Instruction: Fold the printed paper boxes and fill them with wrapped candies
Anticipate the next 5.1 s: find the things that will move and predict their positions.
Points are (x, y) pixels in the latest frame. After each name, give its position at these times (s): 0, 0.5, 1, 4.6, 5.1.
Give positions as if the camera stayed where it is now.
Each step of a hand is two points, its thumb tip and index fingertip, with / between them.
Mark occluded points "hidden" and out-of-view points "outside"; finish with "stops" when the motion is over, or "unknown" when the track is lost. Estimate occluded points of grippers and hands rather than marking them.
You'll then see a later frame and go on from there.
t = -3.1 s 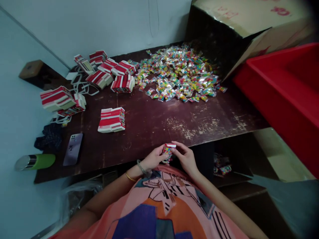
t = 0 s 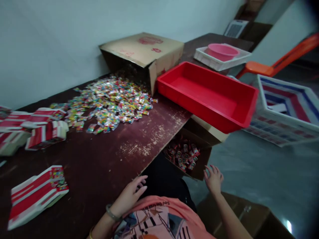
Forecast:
banded stack of flat red-and-white paper boxes: (38, 195) (34, 202) (94, 182) hidden hidden
empty brown cardboard carton: (242, 219) hidden hidden (247, 210) (198, 153)
left hand: (145, 187)/(149, 178) (42, 207)/(34, 202) (94, 198)/(73, 188) unknown
right hand: (207, 171)/(205, 167) (167, 155)/(167, 148) (134, 181)/(131, 169) (214, 164)/(215, 166) (180, 164)/(181, 161)

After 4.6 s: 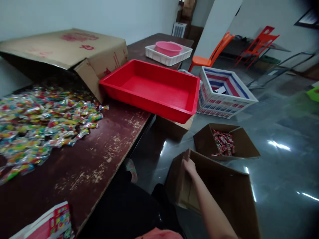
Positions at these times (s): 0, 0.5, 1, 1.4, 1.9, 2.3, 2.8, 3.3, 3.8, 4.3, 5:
empty brown cardboard carton: (213, 194) (163, 155) (159, 173) (129, 199) stops
right hand: (183, 159)/(184, 160) (150, 173)/(152, 169) (142, 184)/(141, 176) outside/(71, 231) outside outside outside outside outside outside outside

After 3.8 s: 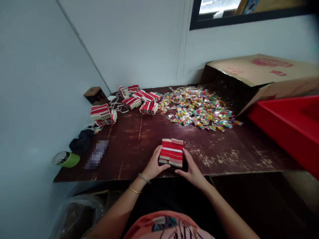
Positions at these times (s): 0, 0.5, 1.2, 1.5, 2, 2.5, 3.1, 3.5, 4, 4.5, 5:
banded stack of flat red-and-white paper boxes: (171, 153) (170, 154) (173, 148) (170, 141) (173, 145) (170, 154) (172, 154) (169, 155) (168, 158) stops
left hand: (169, 165)/(163, 146) (169, 165)/(162, 147) (171, 157)/(165, 137) (168, 147)/(159, 131) (170, 152)/(167, 141) (166, 151)/(167, 148) (170, 154)/(166, 144) (165, 153)/(164, 147) (166, 158)/(165, 151) (170, 165)/(162, 150) (165, 171)/(158, 156)
right hand: (178, 168)/(184, 149) (177, 171)/(181, 153) (187, 144)/(183, 143) (177, 146)/(178, 133) (177, 154)/(180, 140) (177, 169)/(182, 151) (178, 166)/(182, 156) (175, 170)/(179, 151) (174, 173)/(178, 159) (174, 172)/(180, 154) (171, 171)/(178, 154)

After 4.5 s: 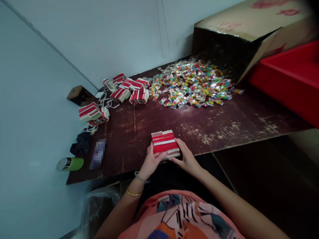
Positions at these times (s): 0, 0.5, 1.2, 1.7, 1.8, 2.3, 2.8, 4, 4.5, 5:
banded stack of flat red-and-white paper boxes: (165, 144) (164, 145) (159, 142) (164, 144) (166, 145) (166, 143) (167, 139) (171, 159) (171, 159) (169, 156)
left hand: (166, 153)/(157, 139) (164, 158)/(154, 145) (158, 154)/(155, 143) (160, 151)/(151, 133) (160, 147)/(153, 134) (167, 153)/(152, 136) (162, 142)/(143, 128) (164, 168)/(160, 155) (166, 171)/(159, 157) (172, 175)/(165, 152)
right hand: (172, 158)/(175, 139) (170, 157)/(173, 140) (171, 158)/(171, 141) (167, 138)/(168, 132) (171, 137)/(170, 133) (170, 154)/(173, 133) (174, 151)/(181, 132) (180, 171)/(183, 155) (179, 177)/(181, 155) (178, 173)/(180, 153)

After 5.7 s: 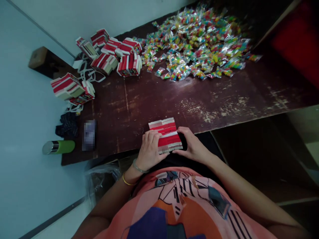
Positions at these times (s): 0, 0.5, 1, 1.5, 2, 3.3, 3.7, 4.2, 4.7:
banded stack of flat red-and-white paper boxes: (165, 135) (165, 136) (163, 136) (161, 136) (161, 135) (160, 131) (162, 128) (156, 123) (162, 134)
left hand: (168, 153)/(164, 137) (170, 153)/(165, 139) (159, 145)/(158, 136) (157, 141)/(161, 138) (159, 137)/(160, 137) (156, 125)/(148, 115) (167, 129)/(163, 127) (165, 125)/(163, 124) (162, 136)/(144, 120)
right hand: (175, 153)/(176, 131) (172, 151)/(170, 135) (180, 140)/(177, 131) (165, 135)/(161, 136) (164, 133)/(161, 134) (169, 137)/(168, 120) (173, 134)/(169, 120) (166, 128)/(163, 116) (164, 133)/(164, 117)

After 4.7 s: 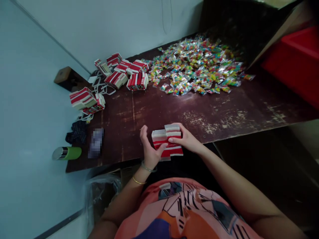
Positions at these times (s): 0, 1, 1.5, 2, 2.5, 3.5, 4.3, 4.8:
banded stack of flat red-and-white paper boxes: (167, 142) (171, 166) (172, 160) (163, 163) (162, 168) (161, 178) (164, 167) (168, 168)
left hand: (167, 144)/(151, 129) (170, 166)/(170, 159) (172, 162)/(159, 136) (157, 164)/(160, 158) (154, 164)/(164, 162) (160, 182)/(164, 173) (161, 172)/(161, 160) (170, 168)/(166, 156)
right hand: (169, 141)/(169, 126) (177, 172)/(174, 160) (175, 163)/(175, 153) (179, 172)/(177, 144) (174, 188)/(173, 165) (178, 200)/(174, 182) (177, 160)/(179, 135) (172, 175)/(169, 157)

